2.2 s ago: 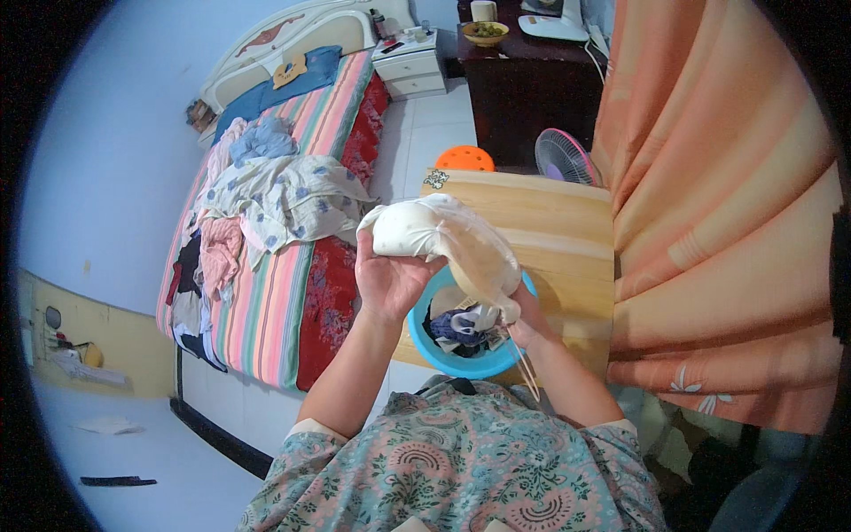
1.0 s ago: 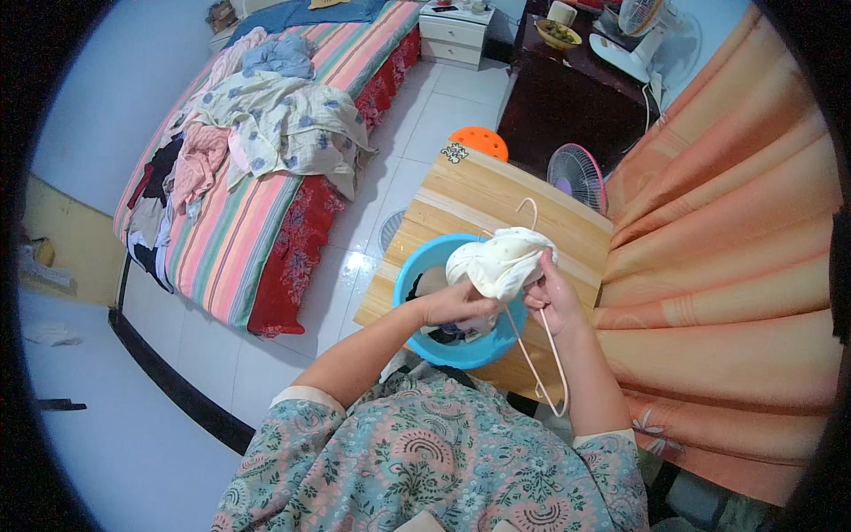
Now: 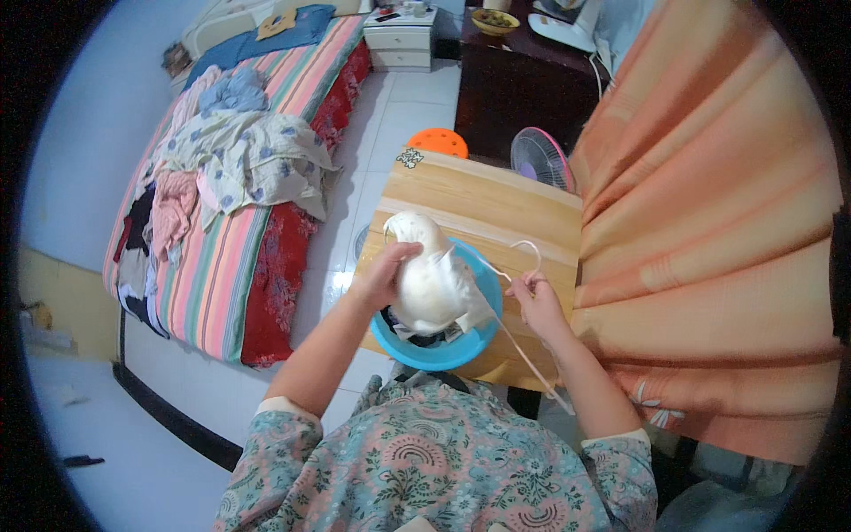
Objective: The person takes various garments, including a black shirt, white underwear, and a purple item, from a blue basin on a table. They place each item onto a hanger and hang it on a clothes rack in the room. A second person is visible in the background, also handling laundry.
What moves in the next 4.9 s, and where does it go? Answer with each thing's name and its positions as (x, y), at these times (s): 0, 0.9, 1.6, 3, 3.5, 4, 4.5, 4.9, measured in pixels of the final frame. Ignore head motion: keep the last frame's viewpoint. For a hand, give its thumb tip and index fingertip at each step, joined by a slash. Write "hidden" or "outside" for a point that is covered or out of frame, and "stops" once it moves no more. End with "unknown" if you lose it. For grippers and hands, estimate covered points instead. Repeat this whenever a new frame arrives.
pale pink clothes hanger: (516, 313) (543, 275) (538, 279) (574, 284) (529, 283) (481, 270) (485, 308) (501, 286)
white bra: (431, 282) (462, 311) (489, 337) (550, 325) (514, 321) (475, 312) (446, 315) (455, 289)
white underwear: (406, 223) (475, 221) (460, 233) (515, 250) (474, 256) (450, 243) (408, 177) (421, 165)
beige bra: (415, 289) (415, 289) (415, 289) (420, 280) (393, 252) (392, 166) (455, 133) (472, 155)
left hand: (419, 242)/(430, 244) (458, 297)/(466, 296) (498, 332)/(490, 329) (415, 262)/(423, 254) (387, 189)/(403, 182) outside unknown
right hand: (509, 284)/(516, 281) (572, 252)/(551, 249) (570, 256)/(545, 256) (613, 280)/(593, 277) (550, 257)/(531, 256) (499, 240)/(485, 261) (502, 194)/(476, 196) (508, 181)/(481, 178)

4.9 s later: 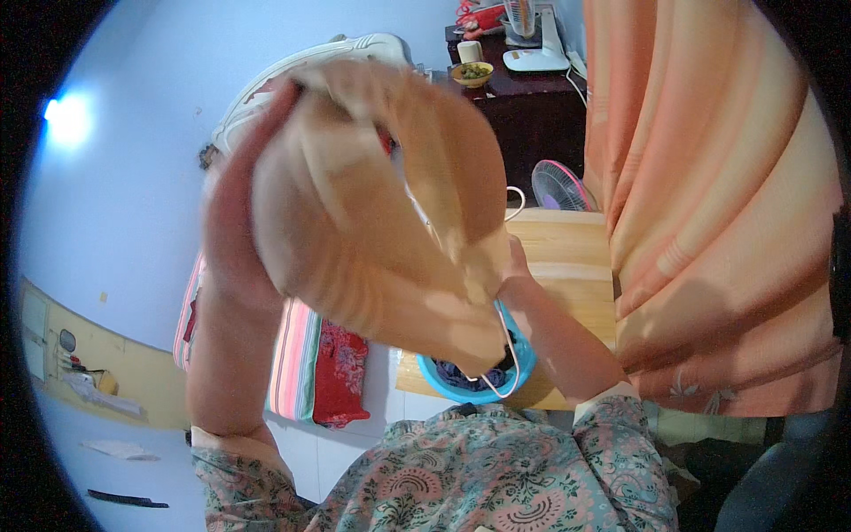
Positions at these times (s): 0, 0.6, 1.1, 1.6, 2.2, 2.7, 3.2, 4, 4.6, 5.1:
pale pink clothes hanger: (503, 309) (477, 226) (477, 223) (473, 193) (482, 200) (446, 212) (486, 275) (640, 442) (714, 513) hidden
white bra: (463, 319) (467, 280) (462, 283) (458, 258) (477, 264) (457, 287) (508, 333) (597, 466) (645, 527) outside
white underwear: (414, 225) (424, 207) (412, 219) (417, 188) (424, 189) (392, 218) (421, 273) (534, 392) (668, 443) (680, 447)
beige bra: (386, 213) (475, 340) (486, 349) (499, 327) (522, 332) (507, 334) (540, 379) outside outside outside
purple underwear: (465, 378) (465, 378) (465, 378) (465, 378) (465, 378) (465, 378) (465, 378) (465, 378) (465, 378) (481, 367)
left hand: (268, 112)/(344, 86) (452, 356)/(449, 314) (462, 347)/(485, 332) (496, 346)/(511, 335) (447, 339)/(450, 346) (491, 343)/(493, 328) (422, 328)/(426, 325) (450, 330)/(455, 330) (452, 365)/(456, 353) (465, 360)/(471, 358)
right hand: (484, 219)/(463, 222) (504, 170)/(486, 183) (497, 157)/(482, 174) (491, 132)/(477, 146) (503, 148)/(491, 161) (453, 165)/(451, 184) (519, 230)/(515, 236) (711, 433)/(696, 425) unknown

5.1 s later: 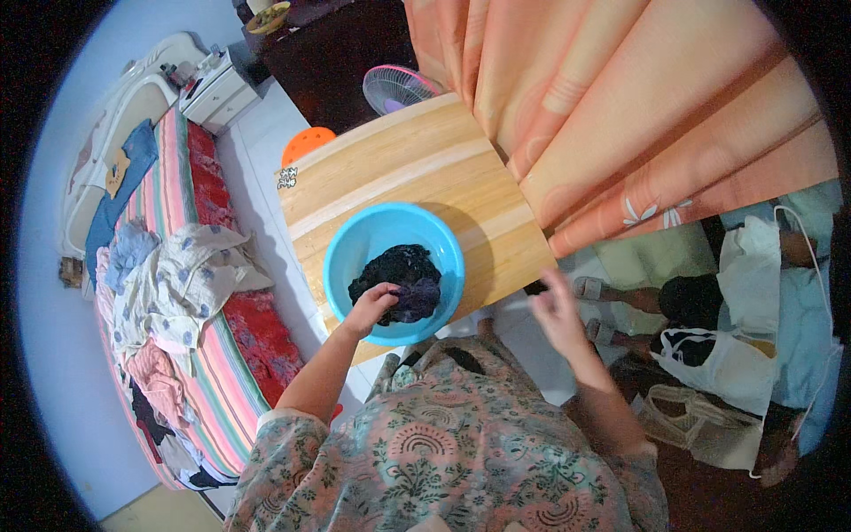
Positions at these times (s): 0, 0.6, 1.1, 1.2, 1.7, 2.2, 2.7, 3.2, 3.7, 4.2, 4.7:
purple underwear: (416, 297) (329, 306) (180, 365) (202, 358) (236, 345) (301, 302) (203, 354) (307, 308) (285, 299) (559, 348) (641, 333)
left hand: (393, 300)/(398, 294) (329, 273)/(366, 263) (338, 255)/(361, 241) (344, 252)/(362, 238) (347, 246)/(361, 234) (357, 256)/(382, 248) (343, 245)/(364, 226) (364, 260)/(384, 253) (352, 244)/(358, 239) (425, 263)/(428, 258) (434, 309)/(431, 303)
right hand: (539, 304)/(548, 271) (382, 281)/(379, 267) (369, 352)/(335, 326) (362, 344)/(332, 326) (320, 281)/(328, 276) (367, 220)/(363, 234) (358, 333)/(330, 293) (372, 255)/(370, 247) (423, 248)/(425, 239) (642, 277)/(638, 265) (686, 303)/(679, 289)

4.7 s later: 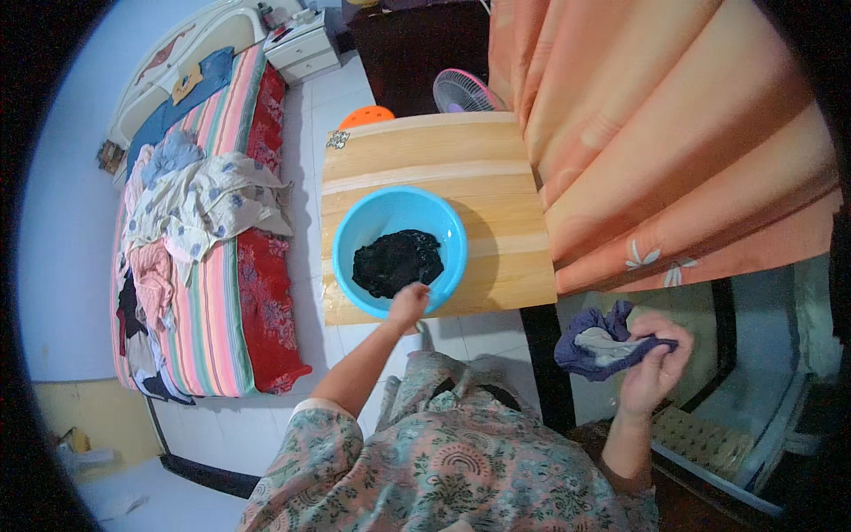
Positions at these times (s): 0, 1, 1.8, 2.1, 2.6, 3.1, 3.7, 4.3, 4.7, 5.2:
purple underwear: (601, 343) (525, 308) (431, 285) (416, 257) (443, 288) (429, 272) (456, 227) (408, 287) (432, 278) (655, 359)
black bra: (396, 262) (371, 224) (344, 198) (391, 207) (418, 232) (407, 208) (390, 248) (398, 212) (416, 228) (591, 355)
left hand: (427, 297)/(427, 291) (360, 211)/(365, 201) (280, 166)/(307, 152) (342, 223)/(354, 216) (381, 198)/(404, 198) (369, 185)/(394, 181) (375, 202)/(414, 215) (375, 200)/(380, 190) (402, 214)/(409, 198) (608, 324)/(630, 297)
right hand: (662, 339)/(659, 326) (558, 286)/(562, 279) (418, 232)/(419, 214) (423, 217)/(413, 196) (458, 232)/(448, 227) (476, 206)/(433, 210) (389, 243)/(388, 243) (410, 210)/(412, 220) (428, 212)/(424, 237) (685, 340)/(678, 311)

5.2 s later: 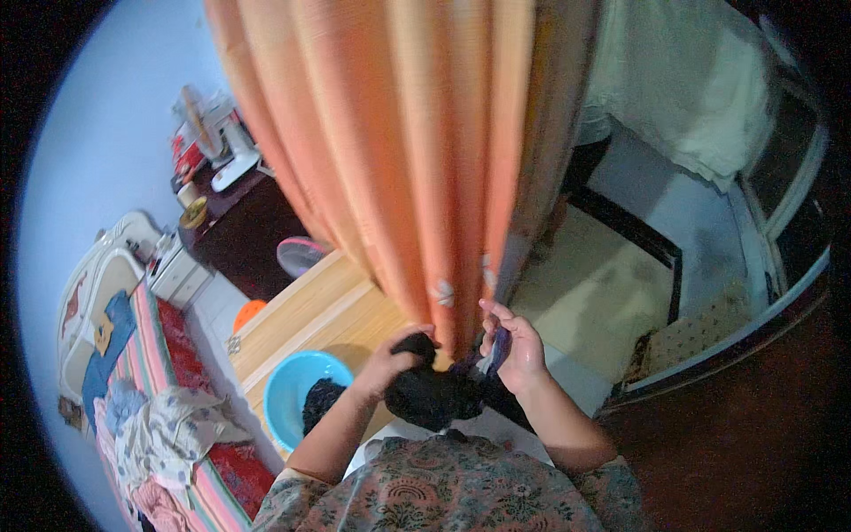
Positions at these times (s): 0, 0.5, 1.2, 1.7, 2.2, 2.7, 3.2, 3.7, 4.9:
purple underwear: (492, 352) (631, 300) (660, 242) (631, 195) (622, 233) (633, 177) (642, 172) (643, 162) (533, 66)
black bra: (431, 388) (623, 329) (652, 240) (665, 187) (658, 181) (630, 180) (636, 215) (642, 213) (648, 183)
left hand: (418, 362)/(431, 331) (637, 317)/(628, 295) (658, 220)/(655, 220) (658, 163)/(657, 162) (643, 154)/(641, 153) (614, 152)/(613, 152) (647, 197)/(643, 196) (649, 193)/(646, 193) (650, 163)/(642, 161)
right hand: (503, 319)/(484, 305) (641, 287)/(644, 266) (667, 245)/(670, 234) (653, 222)/(644, 209) (653, 222)/(648, 215) (677, 149)/(675, 143) (677, 130)/(669, 124) (679, 129)/(673, 124) (652, 175)/(637, 177)

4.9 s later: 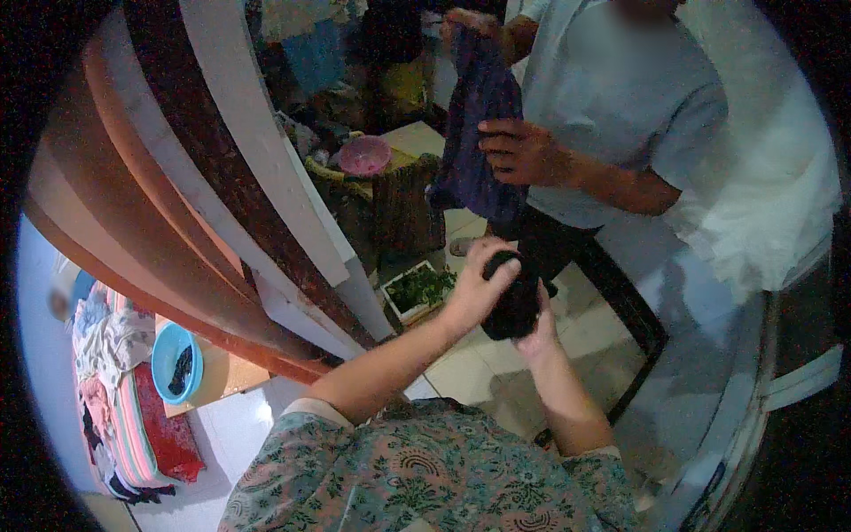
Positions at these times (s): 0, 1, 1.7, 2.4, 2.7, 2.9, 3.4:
black bra: (511, 295) (398, 206) (395, 177) (397, 162) (380, 153) (381, 145) (376, 170)
left hand: (514, 265)/(509, 252) (389, 193)/(387, 186) (381, 152)/(383, 158) (398, 148)/(389, 145) (379, 142)/(369, 144) (382, 136)/(373, 137) (373, 150)/(368, 156)
right hand: (540, 278)/(514, 272) (411, 184)/(402, 185) (403, 162)/(399, 164) (400, 147)/(387, 152) (394, 130)/(378, 133) (396, 132)/(380, 137) (391, 150)/(380, 156)

